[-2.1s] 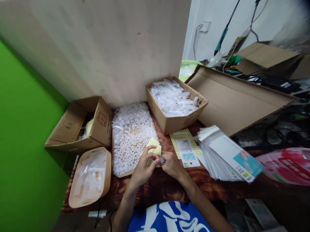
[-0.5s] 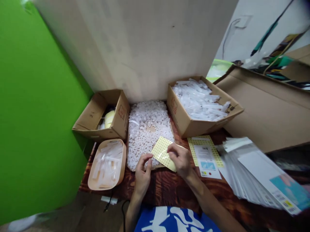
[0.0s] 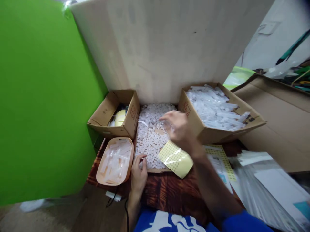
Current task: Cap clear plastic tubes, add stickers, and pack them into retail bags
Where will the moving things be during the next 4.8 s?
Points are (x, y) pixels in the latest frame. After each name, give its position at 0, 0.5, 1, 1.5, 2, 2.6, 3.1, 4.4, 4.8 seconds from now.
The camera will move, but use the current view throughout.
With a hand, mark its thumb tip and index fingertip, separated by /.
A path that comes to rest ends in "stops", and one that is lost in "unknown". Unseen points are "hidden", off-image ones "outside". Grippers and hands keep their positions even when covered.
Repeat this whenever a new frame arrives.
clear plastic tube: hidden hidden (213, 136) (192, 164) (178, 155) (179, 157) (176, 158) (177, 155) (175, 152)
left hand: (145, 159)/(147, 156) (164, 137)/(166, 135) (158, 140)/(162, 139) (159, 139)/(161, 139) (172, 151)/(172, 151) (169, 150)/(168, 149) (169, 150)/(169, 150) (173, 147)/(173, 149) (170, 145)/(171, 146)
right hand: (165, 124)/(158, 122) (207, 127)/(204, 126) (211, 131)/(209, 124) (187, 163)/(182, 156) (177, 157)/(175, 154) (183, 156)/(185, 159) (179, 157)/(177, 157) (181, 152)/(177, 153) (178, 150)/(174, 149)

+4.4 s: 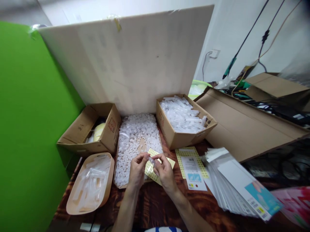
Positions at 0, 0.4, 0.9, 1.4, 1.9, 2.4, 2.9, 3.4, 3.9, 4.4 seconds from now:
clear plastic tube: (154, 162) (151, 160) (163, 159) (167, 164) (177, 163) (167, 161) (162, 164) (160, 167) (157, 173) (91, 182)
left hand: (148, 155)/(150, 157) (146, 153)/(149, 154) (136, 143)/(136, 141) (135, 145)/(135, 143) (135, 144)/(136, 143) (143, 149)/(144, 147) (153, 165)/(154, 162) (157, 168)/(156, 167) (153, 176)/(155, 176) (97, 176)/(95, 171)
right hand: (155, 159)/(153, 161) (153, 157)/(151, 157) (156, 157)/(155, 155) (159, 161)/(159, 162) (169, 160)/(170, 161) (163, 161)/(161, 156) (159, 163)/(160, 162) (159, 166)/(160, 165) (157, 169)/(158, 175) (185, 130)/(183, 130)

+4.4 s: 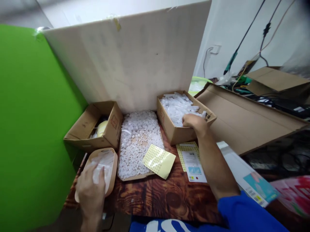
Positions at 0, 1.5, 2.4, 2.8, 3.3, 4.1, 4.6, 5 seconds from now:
clear plastic tube: hidden (154, 157) (156, 155) (159, 161) (162, 152) (170, 154) (161, 160) (155, 162)
left hand: (103, 168)/(101, 163) (151, 160)/(152, 162) (150, 159)/(151, 159) (151, 161)/(153, 162) (152, 148)/(152, 151) (140, 136)/(139, 136) (153, 155)/(152, 156) (151, 159)/(152, 161)
right hand: (186, 125)/(184, 125) (155, 155)/(151, 156) (163, 151)/(160, 153) (157, 161)/(156, 160) (158, 152)/(158, 150) (164, 153)/(163, 152) (159, 159)/(157, 155) (156, 163)/(154, 160)

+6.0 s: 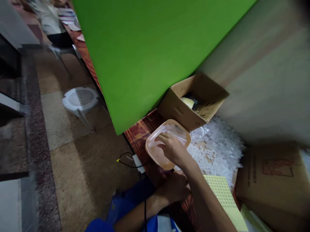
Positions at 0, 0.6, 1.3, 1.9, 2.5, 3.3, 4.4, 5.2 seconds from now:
yellow sticker sheet: (222, 201) (222, 201) (222, 201) (222, 201) (222, 201) (235, 204) (250, 208) (242, 208)
clear plastic tube: (157, 143) (210, 162) outside outside outside hidden outside outside
left hand: (191, 184)/(188, 186) (195, 178)/(196, 177) outside outside/(309, 202) outside (226, 207)/(245, 207) outside (231, 207)/(246, 214)
right hand: (159, 144)/(154, 143) (203, 161)/(202, 159) outside outside outside unknown

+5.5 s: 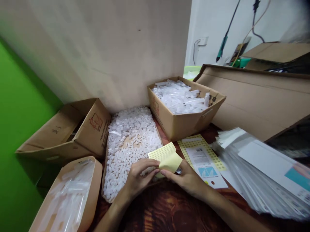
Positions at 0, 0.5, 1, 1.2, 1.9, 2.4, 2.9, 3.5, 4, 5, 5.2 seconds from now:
yellow sticker sheet: (165, 159) (166, 161) (166, 162) (166, 162) (167, 165) (162, 165) (163, 167) (145, 146) stops
clear plastic tube: hidden hidden hidden hidden (176, 187) (179, 186) (178, 188) (167, 162) (162, 170) (160, 169) (165, 165)
clear plastic tube: (179, 171) (180, 175) (180, 176) (180, 176) (180, 173) (180, 169) (178, 170) (179, 172) (172, 178) (173, 178) (176, 177)
left hand: (157, 170)/(159, 166) (158, 171)/(159, 170) (158, 172)/(159, 171) (158, 172)/(159, 173) (155, 174)/(156, 175) (156, 173)/(157, 171) (155, 173)/(156, 174) (152, 165)/(152, 169) (156, 170)/(156, 172) (155, 167)/(155, 164) (152, 163)/(152, 163)
right hand: (161, 171)/(160, 170) (163, 172)/(159, 172) (162, 174)/(159, 173) (163, 174)/(159, 173) (162, 176)/(162, 171) (162, 173)/(166, 177) (161, 174)/(165, 178) (169, 163)/(163, 158) (165, 171)/(156, 167) (164, 172)/(155, 166) (165, 171)/(160, 158)

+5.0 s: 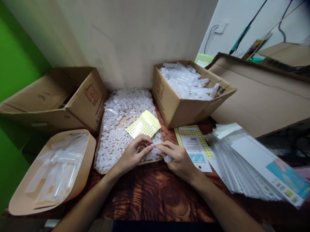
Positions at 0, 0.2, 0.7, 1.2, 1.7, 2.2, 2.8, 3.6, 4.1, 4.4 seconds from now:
yellow sticker sheet: (143, 126) (143, 126) (143, 126) (143, 126) (143, 126) (145, 125) (157, 139) (157, 141) stops
clear plastic tube: (157, 150) (162, 146) (166, 152) (160, 148) (53, 149) hidden hidden hidden hidden hidden
clear plastic tube: (168, 159) (172, 158) (177, 157) (177, 163) (174, 143) (175, 140) (177, 144) (171, 150) stops
left hand: (152, 147)/(152, 144) (150, 143)/(149, 143) (152, 147)/(153, 146) (159, 156)/(162, 145) (58, 151)/(53, 144) (155, 136)/(155, 128) (156, 156)/(162, 147) (154, 150)/(155, 150) stops
right hand: (160, 153)/(152, 146) (161, 152)/(158, 140) (165, 151)/(168, 144) (162, 154)/(163, 149) (168, 142)/(168, 135) (169, 139)/(167, 139) (163, 146)/(168, 150) (158, 150)/(161, 155) (158, 150)/(158, 153) (158, 151)/(158, 154)

